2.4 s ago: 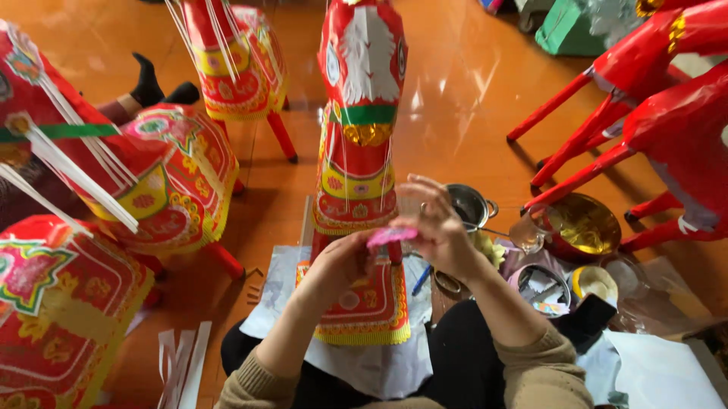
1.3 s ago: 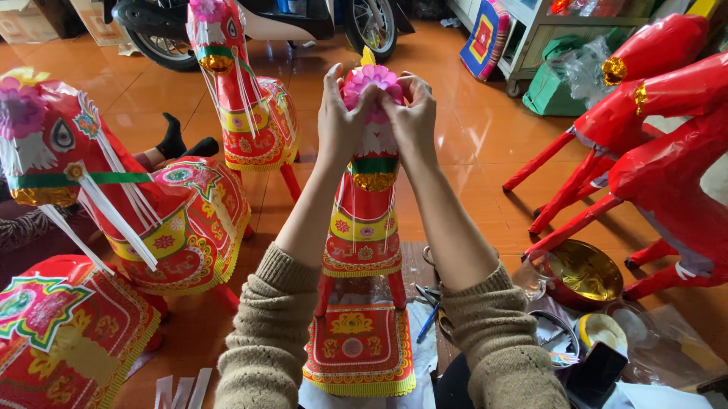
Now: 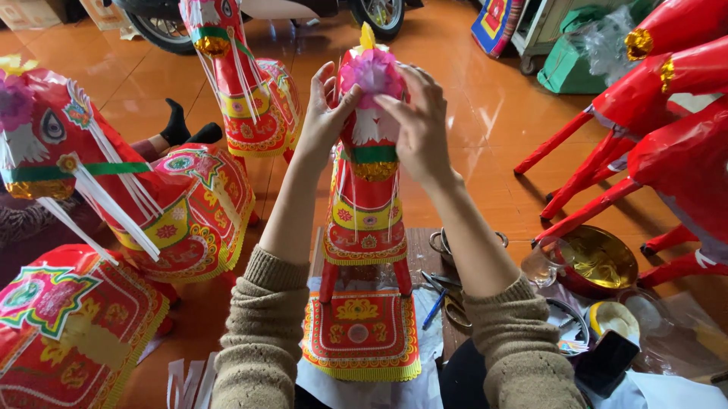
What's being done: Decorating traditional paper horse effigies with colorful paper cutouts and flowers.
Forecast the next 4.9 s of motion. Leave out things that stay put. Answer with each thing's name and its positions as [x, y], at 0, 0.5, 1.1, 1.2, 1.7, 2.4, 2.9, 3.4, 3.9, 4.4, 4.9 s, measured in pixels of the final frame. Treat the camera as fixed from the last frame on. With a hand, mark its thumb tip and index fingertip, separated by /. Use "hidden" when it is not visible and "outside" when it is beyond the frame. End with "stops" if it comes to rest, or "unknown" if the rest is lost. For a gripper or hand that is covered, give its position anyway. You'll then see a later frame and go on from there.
pink paper flower: [372, 77] [392, 81] hidden hidden hidden hidden hidden hidden hidden hidden hidden
decorated red paper horse: [366, 204] [366, 204] [364, 140] [361, 123] [349, 103] [370, 162] stops
plain red paper horse: [686, 170] [686, 170] [686, 170] [686, 170] [686, 170] [686, 170] [672, 149] outside [450, 164] [312, 219] [339, 212]
left hand: [357, 87]/[334, 63] [330, 282]/[324, 266] [337, 287]/[338, 292] [357, 311]/[354, 311] [368, 332]/[358, 333] [362, 312]/[353, 310] [364, 313]/[357, 317] [361, 314]/[350, 314] [345, 324]/[348, 321] [302, 322]/[276, 304] [309, 312]/[295, 303]
right hand: [406, 108]/[380, 93] [414, 277]/[410, 254] [389, 220]/[391, 215] [385, 198]/[389, 192] [367, 165]/[372, 158] [444, 270]/[446, 268] [622, 179]/[641, 183] [678, 162]/[708, 154] [453, 170]/[476, 163] [287, 265]/[306, 257] [357, 315]/[361, 313]

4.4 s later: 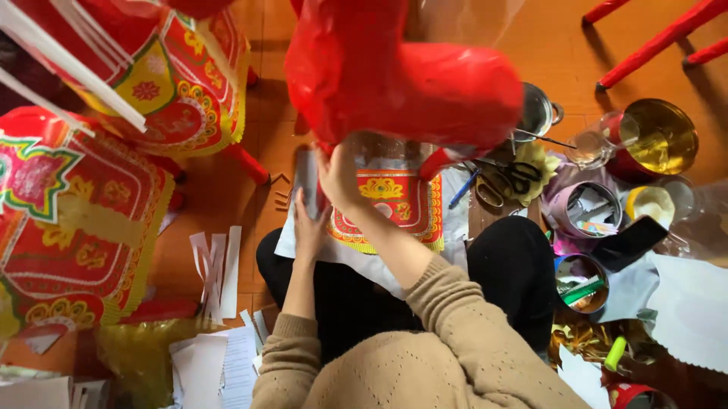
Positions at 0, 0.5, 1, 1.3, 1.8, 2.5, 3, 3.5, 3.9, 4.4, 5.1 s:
plain red paper horse: [387, 82] [374, 77] [353, 76] [364, 73] [396, 113] [396, 113] [396, 113] [396, 113] [396, 113] [396, 113] [367, 71]
thin glue stick applicator: [512, 141] [512, 141] [512, 141] [512, 141] [513, 127] [417, 211] [412, 233] [420, 257] [401, 210] [540, 125] [529, 152]
left hand: [332, 206]/[299, 186] [332, 192]/[316, 183] [329, 186]/[316, 179] [331, 186]/[316, 177] [358, 225]/[354, 214] [379, 245]/[356, 212] [380, 248]/[358, 214] [379, 248]/[358, 213] [378, 248]/[359, 212] [348, 221]/[344, 209] [332, 186]/[315, 178]
right hand: [315, 144]/[337, 133] [388, 198]/[391, 196] [417, 165]/[426, 164] [423, 168]/[431, 159] [512, 138]/[512, 140] [444, 231]/[436, 218] [436, 245]/[423, 238] [441, 267]/[431, 265] [421, 229]/[409, 222] [556, 138]/[553, 139] [545, 191]/[537, 185]

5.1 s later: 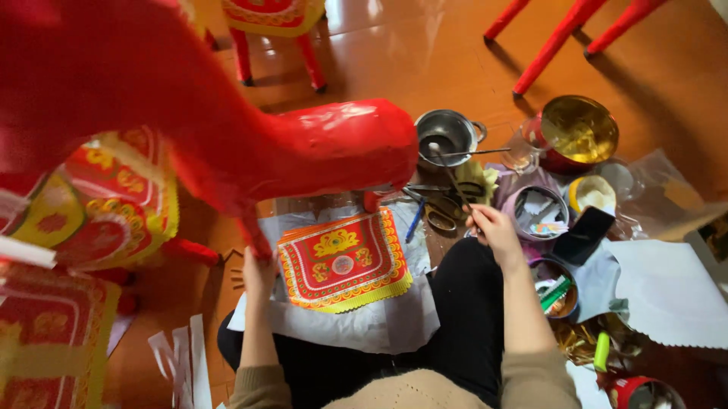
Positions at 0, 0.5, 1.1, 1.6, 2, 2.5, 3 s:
thin glue stick applicator: [450, 177] [273, 218] [402, 179] [264, 214] [408, 183] [409, 182] [328, 173]
right hand: [474, 211]/[466, 206] [308, 243]/[302, 238] [400, 217]/[400, 212] [283, 238]/[281, 233] [407, 225]/[402, 213] [409, 224]/[406, 212] [349, 218]/[352, 207]

